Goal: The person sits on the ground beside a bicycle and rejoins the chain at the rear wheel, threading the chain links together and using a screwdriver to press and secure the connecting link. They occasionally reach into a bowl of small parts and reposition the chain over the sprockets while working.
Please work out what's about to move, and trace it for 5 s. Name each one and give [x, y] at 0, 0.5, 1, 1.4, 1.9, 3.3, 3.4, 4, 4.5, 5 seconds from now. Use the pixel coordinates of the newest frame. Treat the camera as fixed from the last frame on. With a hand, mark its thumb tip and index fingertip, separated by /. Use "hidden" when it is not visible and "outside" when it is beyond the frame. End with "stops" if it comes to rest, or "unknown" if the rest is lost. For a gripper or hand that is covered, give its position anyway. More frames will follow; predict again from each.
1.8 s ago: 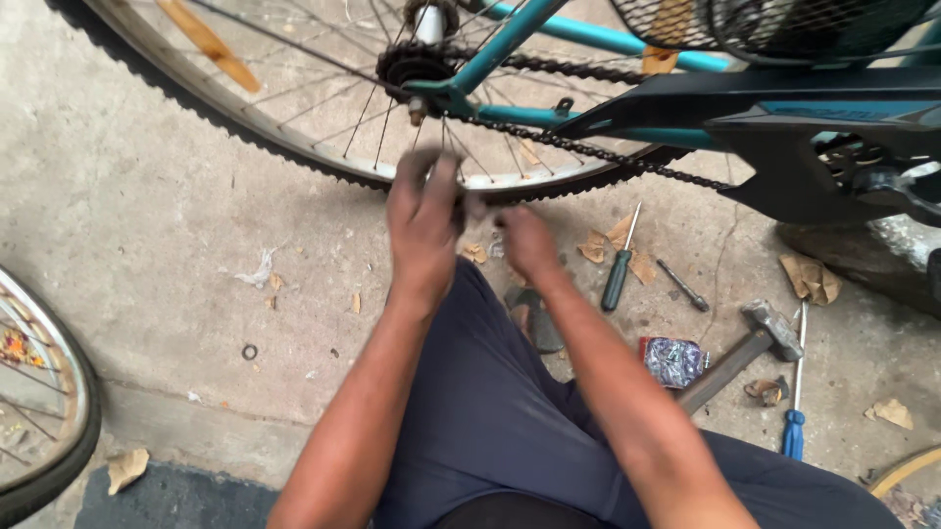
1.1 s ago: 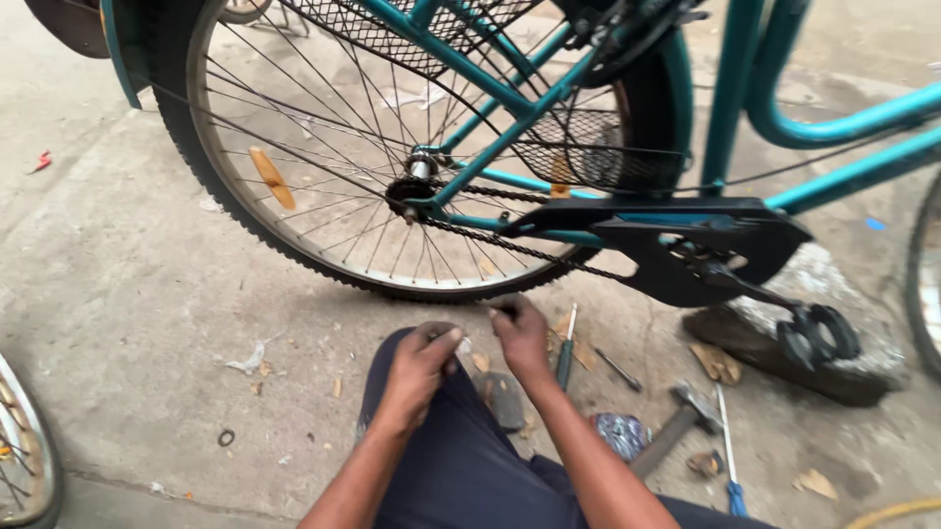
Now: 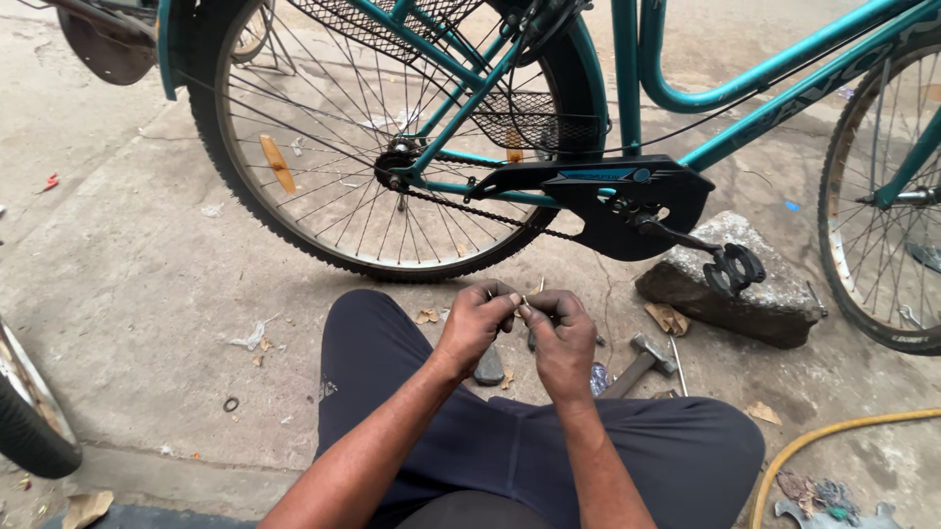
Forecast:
small metal screw: [520, 300] [511, 300] [490, 288] [474, 280] [476, 222] [484, 195] stops
left hand: [514, 298]/[519, 303] [511, 300]/[515, 300] [462, 275]/[479, 274] [452, 256]/[474, 262] [463, 217]/[475, 216] [469, 201]/[472, 180] [469, 203]/[472, 179] [467, 208]/[470, 181] stops
right hand: [527, 308]/[528, 303] [522, 307]/[524, 300] [517, 290]/[517, 285] [486, 294]/[486, 289] [484, 228]/[485, 221] [488, 196]/[493, 195] [488, 198]/[495, 195] [485, 205]/[489, 199] stops

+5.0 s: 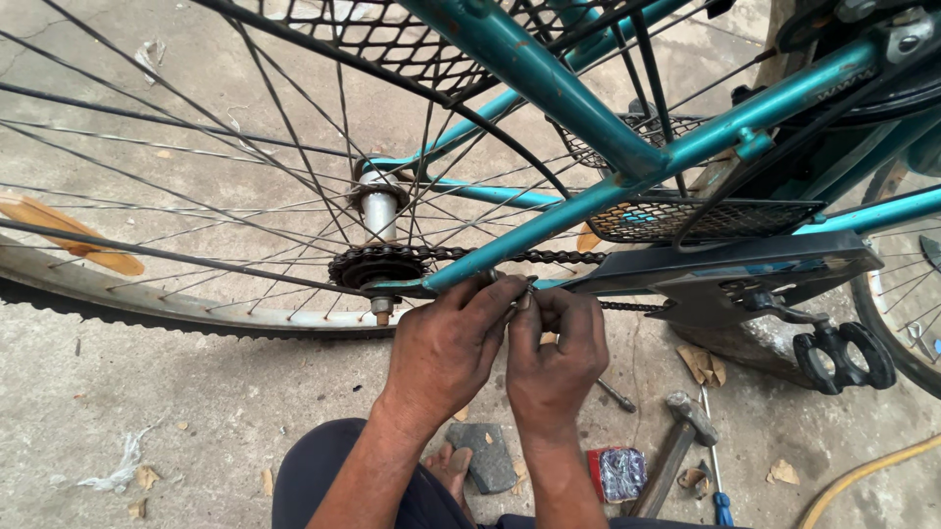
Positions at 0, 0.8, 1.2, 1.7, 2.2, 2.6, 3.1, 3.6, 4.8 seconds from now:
left hand: [506, 315]/[516, 281] [504, 303]/[507, 269] [500, 308]/[509, 277] [512, 299]/[511, 268] [502, 303]/[506, 263] [499, 303]/[504, 261] [497, 304]/[505, 263] [497, 305]/[506, 264] [530, 299]/[516, 266]
right hand: [527, 299]/[538, 298] [528, 301]/[538, 302] [524, 297]/[536, 301] [524, 298]/[538, 294] [523, 292]/[538, 298] [522, 294]/[540, 299] [523, 292]/[538, 295] [523, 293]/[538, 291] [550, 387]/[560, 389]

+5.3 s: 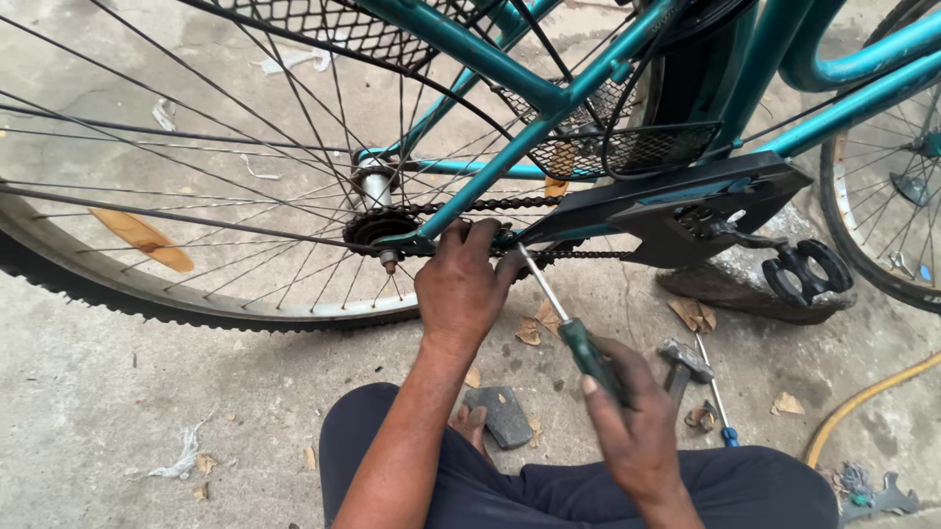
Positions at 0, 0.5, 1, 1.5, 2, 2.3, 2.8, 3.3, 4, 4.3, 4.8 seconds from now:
left hand: [517, 255]/[492, 229] [513, 251]/[496, 229] [514, 251]/[498, 227] [518, 252]/[498, 226] [515, 253]/[497, 229] [513, 252]/[497, 227] [515, 255]/[499, 223] [513, 256]/[499, 224] [513, 261]/[501, 224] [514, 263]/[501, 226] [518, 277]/[497, 247]
right hand: [588, 382]/[595, 344] [570, 383]/[586, 339] [573, 383]/[589, 334] [593, 371]/[593, 338] [572, 381]/[584, 333] [570, 387]/[567, 338] [594, 364]/[582, 325] [589, 350]/[575, 331] [579, 346]/[570, 340] [588, 338]/[556, 338] [579, 346]/[561, 337]

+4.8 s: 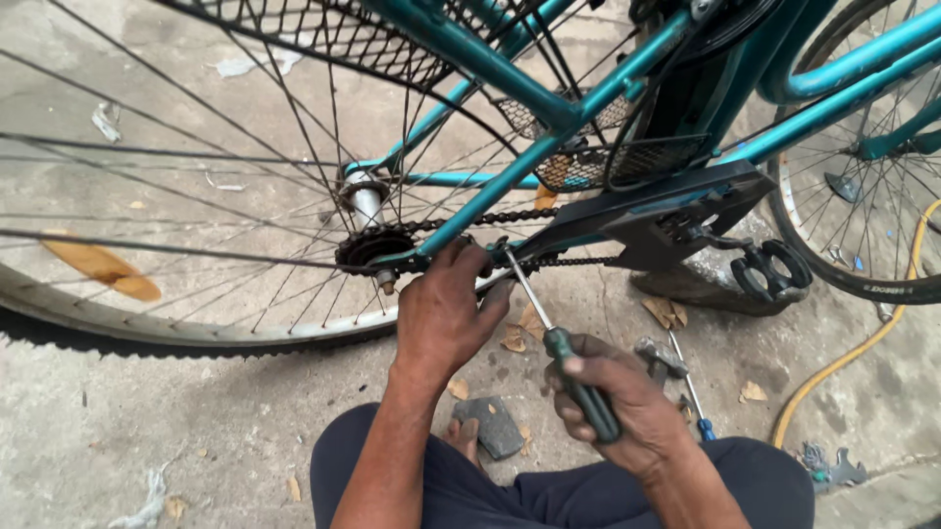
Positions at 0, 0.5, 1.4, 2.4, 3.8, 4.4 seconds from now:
left hand: [509, 288]/[486, 258] [537, 303]/[496, 276] [533, 288]/[494, 276] [512, 283]/[477, 237] [494, 285]/[470, 231] [494, 281]/[469, 228]

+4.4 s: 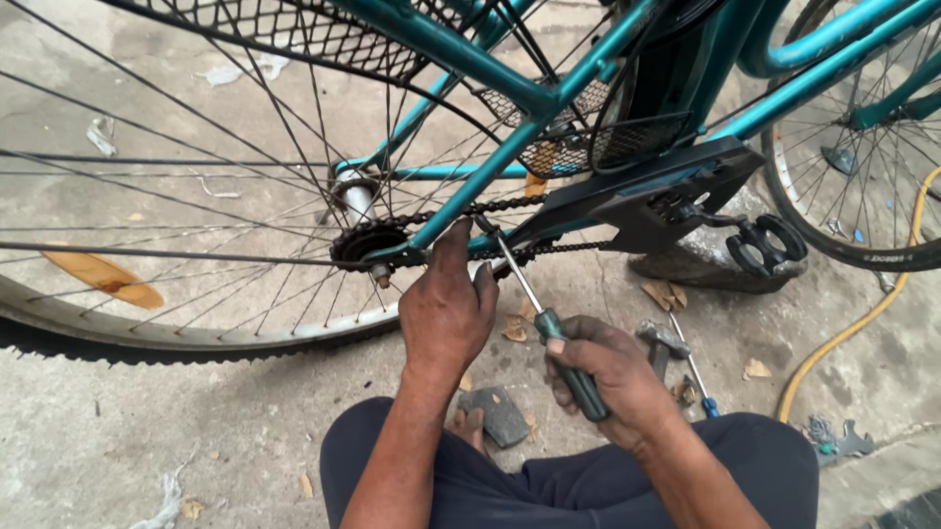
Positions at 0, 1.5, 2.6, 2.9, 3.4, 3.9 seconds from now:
left hand: [486, 269]/[458, 217] [514, 269]/[465, 221] [501, 268]/[469, 222] [496, 273]/[469, 229] [495, 271]/[477, 235] [500, 269]/[481, 239]
right hand: [558, 337]/[547, 331] [572, 333]/[565, 307] [587, 323]/[560, 323] [585, 335]/[562, 316] [582, 330]/[567, 305] [579, 328]/[572, 294]

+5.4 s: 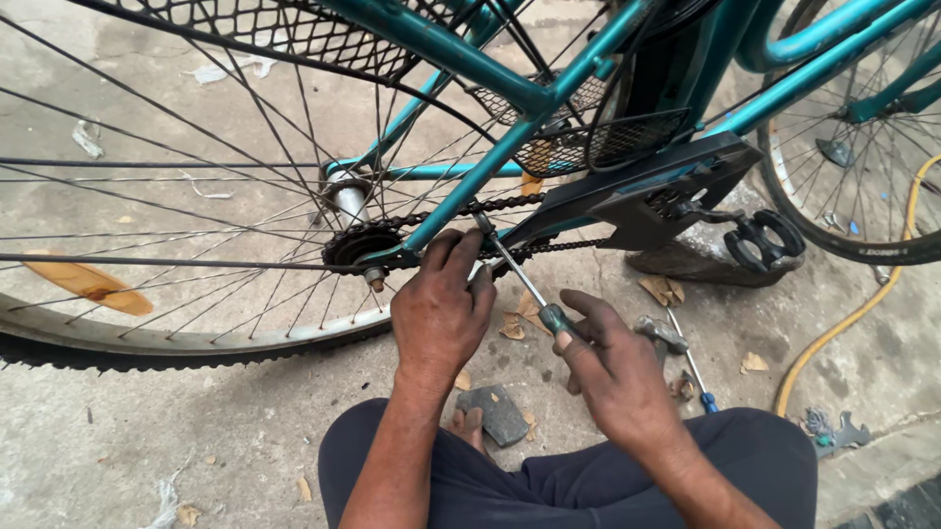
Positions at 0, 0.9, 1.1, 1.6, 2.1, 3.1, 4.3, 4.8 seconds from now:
green-handled screwdriver: [550, 314] [508, 369] stops
black chain guard: [650, 190] [681, 190] [673, 185] [674, 181] [677, 174] [667, 173] stops
left hand: [486, 270]/[476, 233] [479, 212]/[467, 211] [482, 213]/[472, 207] [491, 209]/[471, 203] [493, 212]/[481, 201] [506, 234]/[500, 218] [504, 230]/[496, 209] [505, 223]/[495, 210]
right hand: [563, 338]/[565, 302] [535, 245]/[533, 218] [500, 201]/[500, 185] [502, 192]/[488, 172] [521, 195]/[500, 173] [549, 216]/[568, 163] [534, 211]/[530, 212] [529, 218]/[527, 227]

